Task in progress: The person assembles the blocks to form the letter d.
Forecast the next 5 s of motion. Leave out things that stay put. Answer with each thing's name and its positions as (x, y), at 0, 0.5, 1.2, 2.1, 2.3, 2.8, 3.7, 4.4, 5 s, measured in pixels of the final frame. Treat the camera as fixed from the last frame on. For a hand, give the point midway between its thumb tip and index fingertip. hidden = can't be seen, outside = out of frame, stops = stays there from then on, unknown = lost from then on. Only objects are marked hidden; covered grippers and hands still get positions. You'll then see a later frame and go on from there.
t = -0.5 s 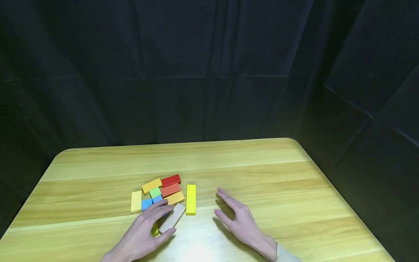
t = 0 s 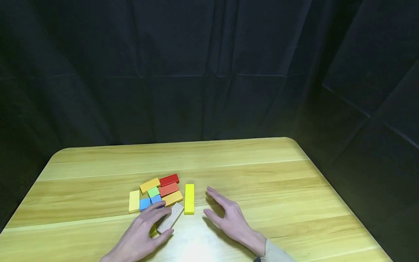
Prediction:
long natural wood block: (170, 218) (172, 224) (177, 228) (187, 232) (194, 234) (209, 230) (224, 223) (228, 220) (229, 220)
long bright yellow block: (189, 199) (189, 199) (190, 199) (198, 198) (202, 197) (213, 193) (225, 190) stops
left hand: (183, 216) (183, 225) (187, 224) (196, 227) (203, 229) (217, 226) (230, 219) (235, 216) (236, 216)
right hand: (214, 196) (206, 197) (199, 194) (207, 195) (211, 194) (221, 191) (232, 188) stops

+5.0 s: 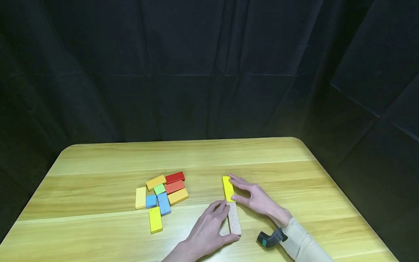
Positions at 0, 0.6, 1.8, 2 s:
left hand: (241, 215) (241, 215) (241, 214) (231, 211)
right hand: (236, 186) (236, 188) (236, 195) (237, 195)

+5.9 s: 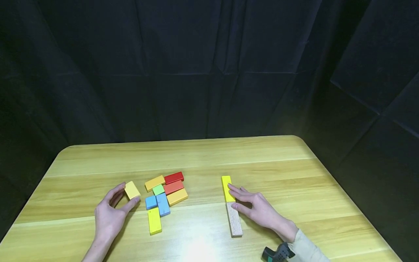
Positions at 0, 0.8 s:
left hand: (143, 187) (152, 188)

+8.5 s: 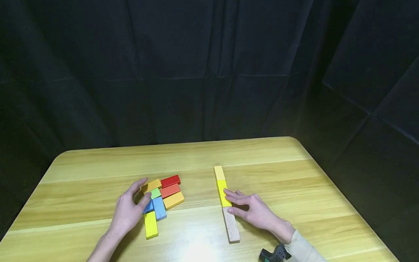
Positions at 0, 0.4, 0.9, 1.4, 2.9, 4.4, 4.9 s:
orange block: (152, 186) (152, 186) (152, 186) (150, 185) (146, 187) (145, 182) (153, 178)

